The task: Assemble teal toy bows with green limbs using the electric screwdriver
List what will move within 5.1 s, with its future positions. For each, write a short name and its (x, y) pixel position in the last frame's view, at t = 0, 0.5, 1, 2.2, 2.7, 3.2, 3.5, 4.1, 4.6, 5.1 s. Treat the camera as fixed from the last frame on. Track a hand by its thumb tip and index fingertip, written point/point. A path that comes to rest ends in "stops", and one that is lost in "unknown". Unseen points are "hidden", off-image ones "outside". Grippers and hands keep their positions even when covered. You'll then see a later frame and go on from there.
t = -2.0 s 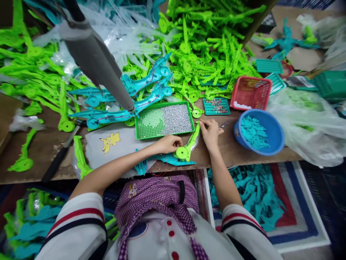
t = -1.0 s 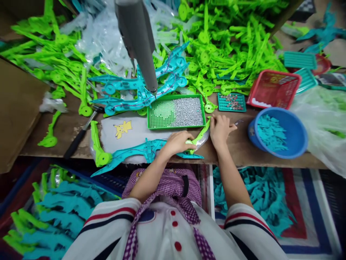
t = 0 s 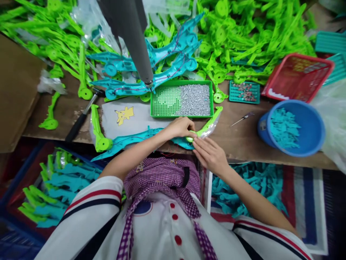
grey electric screwdriver: (132, 32) (132, 32) (160, 22) (191, 70) (187, 71) (242, 75) (288, 78) (280, 77) (265, 75) (198, 69)
right hand: (196, 151)/(189, 145) (196, 149)/(190, 144) (134, 33)/(144, 34) (166, 69)/(163, 76) (164, 70)/(161, 77) unknown

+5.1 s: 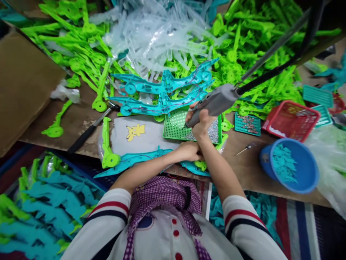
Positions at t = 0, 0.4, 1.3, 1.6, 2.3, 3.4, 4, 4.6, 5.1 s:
grey electric screwdriver: (214, 103) (210, 103) (297, 160) (288, 158) (225, 100) hidden (282, 195) (276, 187) (156, 71)
left hand: (204, 159)/(201, 154) (203, 159)/(201, 154) (203, 159)/(202, 158) (203, 159)/(202, 158) (204, 159)/(203, 158) (205, 158)/(204, 156) (205, 158)/(204, 156) (205, 157)/(204, 156) (141, 189)/(144, 186)
right hand: (202, 109)/(190, 107) (200, 110)/(190, 110) (291, 162)/(253, 146) (278, 159)/(248, 145) (218, 110)/(198, 107) (289, 198)/(244, 168) unknown

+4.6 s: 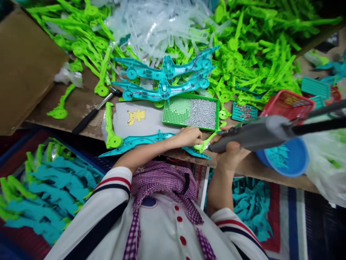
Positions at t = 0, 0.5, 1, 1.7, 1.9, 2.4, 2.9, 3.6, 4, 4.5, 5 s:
grey electric screwdriver: (253, 135) (155, 34) stops
teal toy bow with green limbs: (159, 139) (160, 144) (160, 144) (159, 146) (160, 145) (163, 144) stops
left hand: (201, 142)/(201, 142) (140, 168)/(143, 164) (162, 129)/(168, 127) (171, 148)/(174, 150) (169, 154)/(171, 152) (166, 146)/(170, 148) (160, 151)/(165, 149) (161, 147)/(162, 145) (162, 141)/(164, 141) (158, 148)/(158, 148) (161, 147)/(161, 148)
right hand: (229, 142)/(221, 132) (187, 160)/(189, 160) (168, 160)/(171, 163) (176, 158)/(182, 157) (175, 162)/(177, 159) (177, 162)/(176, 157) (170, 148)/(170, 147) (169, 138)/(167, 138) (167, 139)/(165, 142) (167, 132)/(163, 135) (165, 129)/(160, 133)

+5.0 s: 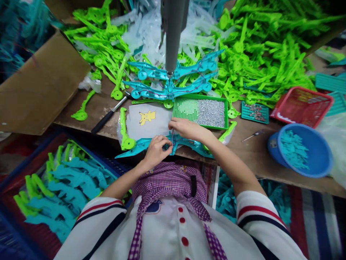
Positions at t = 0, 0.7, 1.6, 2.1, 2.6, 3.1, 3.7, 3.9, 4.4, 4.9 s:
left hand: (171, 145)/(171, 146) (175, 142)/(175, 144) (174, 137)/(172, 137) (175, 152)/(180, 156) (181, 140)/(183, 142) (179, 140)/(177, 141) (179, 142)/(178, 140) (178, 142)/(180, 140) (179, 141)/(178, 140) (178, 139)/(177, 139)
right hand: (175, 128)/(170, 131) (168, 130)/(163, 132) (171, 143)/(169, 143) (178, 135)/(177, 137) (187, 141)/(186, 137) (181, 139)/(179, 137) (182, 141)/(179, 139) (181, 142)/(180, 139) (180, 139)/(182, 137) (182, 139)/(176, 138)

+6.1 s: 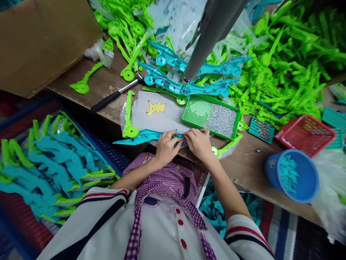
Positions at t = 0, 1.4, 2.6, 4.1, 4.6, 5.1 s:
left hand: (182, 142)/(182, 142) (183, 139)/(180, 136) (183, 138)/(188, 131) (179, 144)/(185, 139) (182, 135)/(182, 131) (182, 136)/(182, 137)
right hand: (185, 136)/(183, 137) (185, 139)/(183, 136) (195, 152)/(192, 147) (185, 138)/(183, 137) (184, 137)/(185, 138) (207, 147)/(201, 141)

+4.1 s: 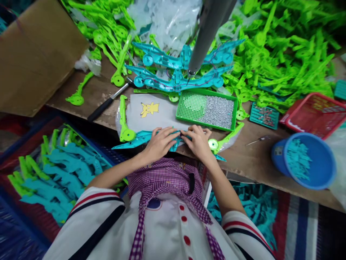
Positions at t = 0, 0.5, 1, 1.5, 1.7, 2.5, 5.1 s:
left hand: (176, 142)/(181, 136) (179, 132)/(179, 129) (179, 133)/(179, 134) (179, 133)/(179, 134) (179, 132)/(179, 134) (179, 131)/(178, 134) (183, 133)/(177, 129)
right hand: (182, 135)/(180, 134) (181, 135)/(183, 135) (205, 142)/(198, 137) (195, 152)/(193, 142) (194, 151)/(191, 141) (246, 63)/(241, 63) (266, 231)/(268, 225)

